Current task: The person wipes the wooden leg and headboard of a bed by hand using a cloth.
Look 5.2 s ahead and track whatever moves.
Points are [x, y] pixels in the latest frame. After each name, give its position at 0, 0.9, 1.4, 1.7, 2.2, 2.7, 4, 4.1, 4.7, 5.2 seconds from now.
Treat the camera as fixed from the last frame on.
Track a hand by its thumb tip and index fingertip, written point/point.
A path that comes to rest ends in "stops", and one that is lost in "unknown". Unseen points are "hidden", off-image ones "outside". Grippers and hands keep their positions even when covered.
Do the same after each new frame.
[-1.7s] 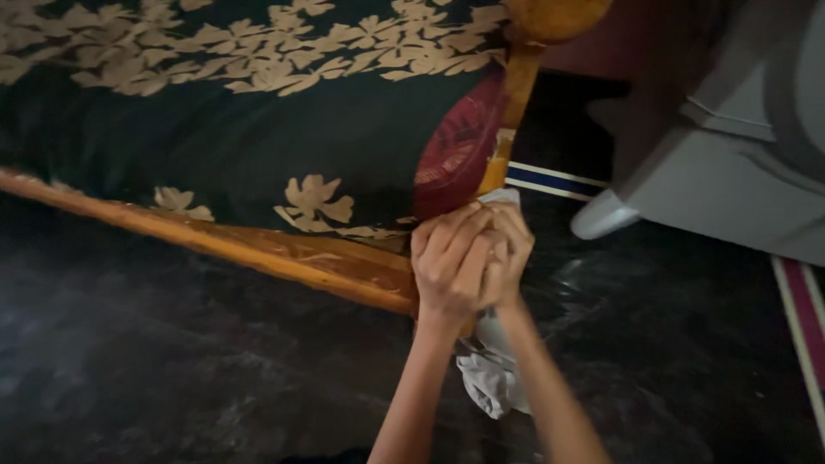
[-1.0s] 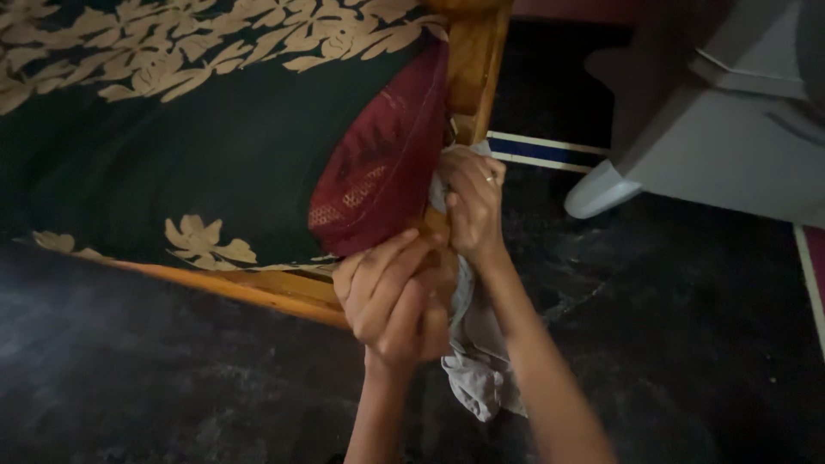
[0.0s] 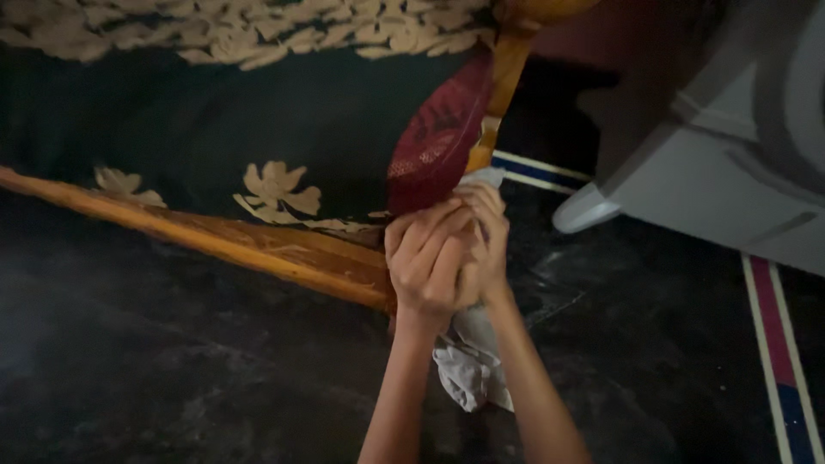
light grey cloth: [469, 348] [491, 342] [499, 318] [499, 329] [509, 328] [513, 332] [523, 331] [526, 337] [519, 331] [484, 331]
left hand: [468, 241]/[468, 230] [481, 253]/[484, 248] [478, 252]/[483, 256] [480, 251]/[482, 255] [470, 243]/[476, 251] [476, 247]/[479, 251] [473, 251]/[479, 248] [475, 250]/[478, 246] [472, 248]/[477, 247] [479, 246]/[482, 243]
right hand: [459, 219]/[455, 209] [483, 180]/[471, 171] [464, 286]/[465, 256] [450, 317]/[453, 284] [486, 273]/[466, 246] [475, 266]/[478, 253] [478, 307]/[474, 305] [482, 297]/[478, 291] [474, 299]/[469, 288] [494, 230]/[491, 217]

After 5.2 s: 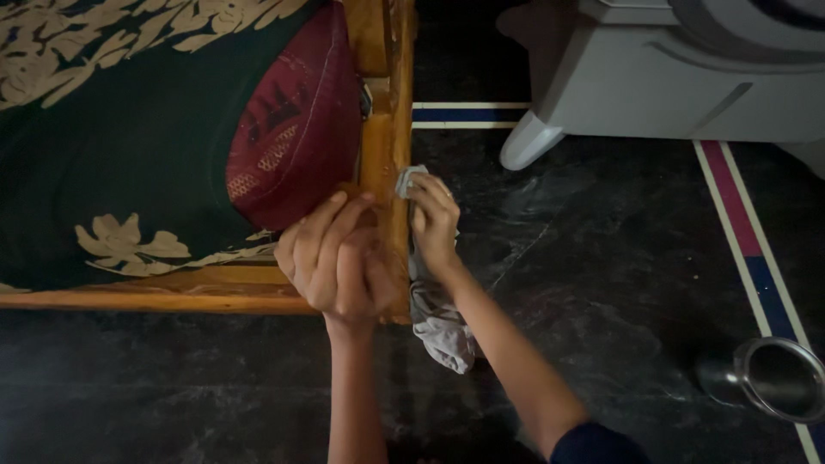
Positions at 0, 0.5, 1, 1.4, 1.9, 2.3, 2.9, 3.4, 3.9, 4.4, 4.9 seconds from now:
light grey cloth: [436, 303] [463, 297] [461, 295] [464, 298] [467, 300] [466, 302] [468, 299] [456, 293] [451, 283] [455, 295] [464, 278]
right hand: [420, 200]/[411, 188] [419, 267]/[410, 258] [417, 274]/[407, 262] [420, 271]/[412, 263] [426, 293]/[419, 284] [421, 264]/[413, 255] [429, 284]/[419, 277] [412, 274]/[408, 252] [412, 266]/[411, 228] [415, 284]/[417, 257] [417, 240]/[414, 209]

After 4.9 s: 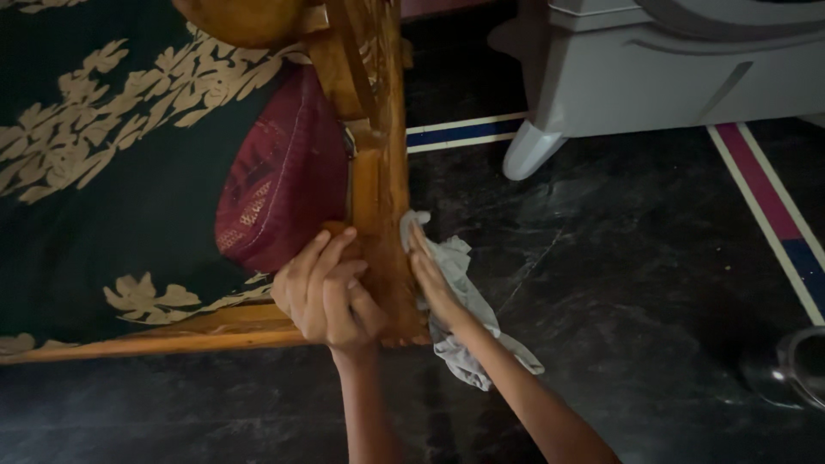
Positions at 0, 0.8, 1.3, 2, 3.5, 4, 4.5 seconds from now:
light grey cloth: [464, 290] [446, 315] [450, 304] [450, 303] [459, 295] [443, 290] [454, 278]
left hand: [343, 268]/[361, 264] [346, 266]/[361, 263] [346, 273]/[359, 266] [343, 265]/[358, 260] [423, 202]/[417, 194] [410, 147]/[383, 80] [393, 150]/[312, 83]
right hand: [415, 257]/[412, 227] [406, 230]/[399, 222] [404, 198]/[398, 185] [409, 215]/[404, 206] [406, 188]/[413, 151] [396, 187]/[401, 154] [407, 159]/[400, 129]

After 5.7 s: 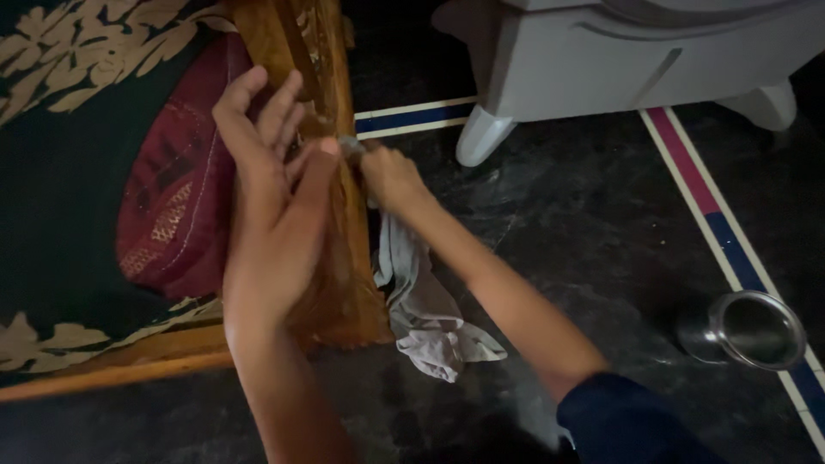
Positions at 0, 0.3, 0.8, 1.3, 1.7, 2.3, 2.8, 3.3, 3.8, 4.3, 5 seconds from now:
light grey cloth: [412, 277] [410, 280] [398, 275] [414, 269] [413, 266] [413, 276] [400, 254] [419, 255] [433, 262] [412, 275] [436, 230]
left hand: [324, 148]/[265, 83] [325, 157]/[268, 85] [326, 158]/[273, 82] [326, 157]/[276, 91] [325, 161]/[280, 99] [325, 158]/[278, 94] [321, 153]/[271, 91] [326, 159]/[275, 97] [329, 166]/[275, 94] [318, 162]/[269, 91] outside
right hand: [371, 174]/[361, 161] [368, 170]/[345, 140] [357, 141]/[352, 109] [360, 271]/[358, 220] [360, 264]/[356, 223] [360, 306]/[348, 231] [349, 261]/[346, 181] [358, 251]/[362, 185] [348, 285]/[311, 209] [321, 179]/[304, 160] [324, 172]/[307, 163]

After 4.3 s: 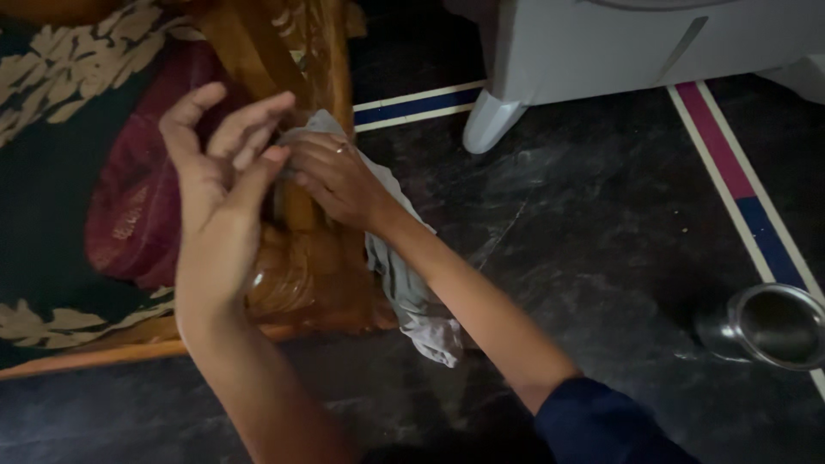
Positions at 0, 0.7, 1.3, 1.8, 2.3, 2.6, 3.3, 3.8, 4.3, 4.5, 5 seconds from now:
light grey cloth: [393, 264] [417, 221] [413, 236] [412, 238] [404, 227] [405, 213] [398, 213] [392, 232] [392, 220] [386, 211] [393, 207]
left hand: [269, 157]/[219, 93] [131, 13]/outside [165, 11]/[186, 5] [172, 4]/[197, 1] [163, 2]/outside [164, 3]/outside outside outside outside outside outside
right hand: [300, 174]/[287, 156] [303, 167]/[289, 159] [307, 177]/[289, 162] [309, 181]/[291, 168] [318, 189]/[295, 173] [312, 183]/[294, 170] [312, 173]/[305, 166] [314, 178]/[296, 167] [312, 177]/[293, 171] [315, 177]/[294, 157] [311, 166]/[305, 160]

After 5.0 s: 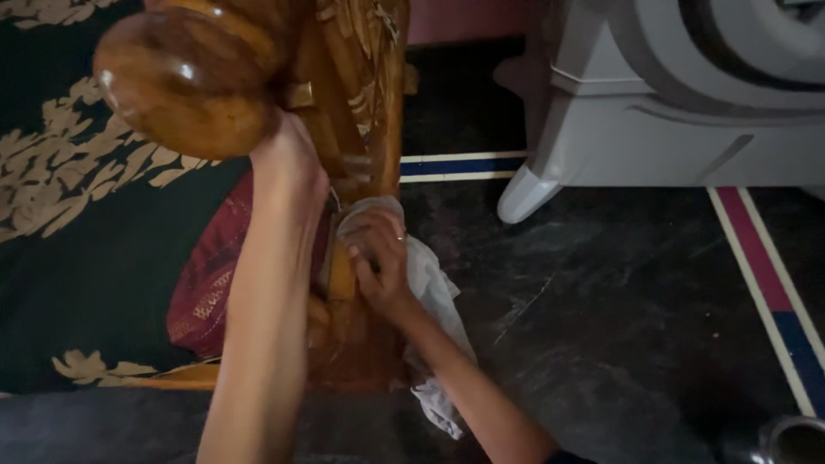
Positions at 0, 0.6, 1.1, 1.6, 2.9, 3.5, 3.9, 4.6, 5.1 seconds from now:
light grey cloth: [429, 290] [430, 327] [427, 340] [434, 318] [411, 335] [418, 302] [430, 302] [448, 351] [437, 324]
left hand: [263, 81]/[272, 64] [260, 75]/[270, 62] [268, 76]/[280, 64] [265, 86]/[277, 75] [286, 77]/[282, 65] [298, 88]/[293, 78] [300, 91]/[290, 86] [450, 116]/[348, 77] [509, 153]/[508, 150]
right hand: [354, 243]/[349, 235] [388, 221]/[389, 200] [393, 242]/[389, 217] [405, 195]/[398, 170] [389, 202]/[378, 184] [383, 117]/[377, 91] [390, 125]/[404, 106] [402, 247]/[404, 237] [392, 204]/[394, 197]

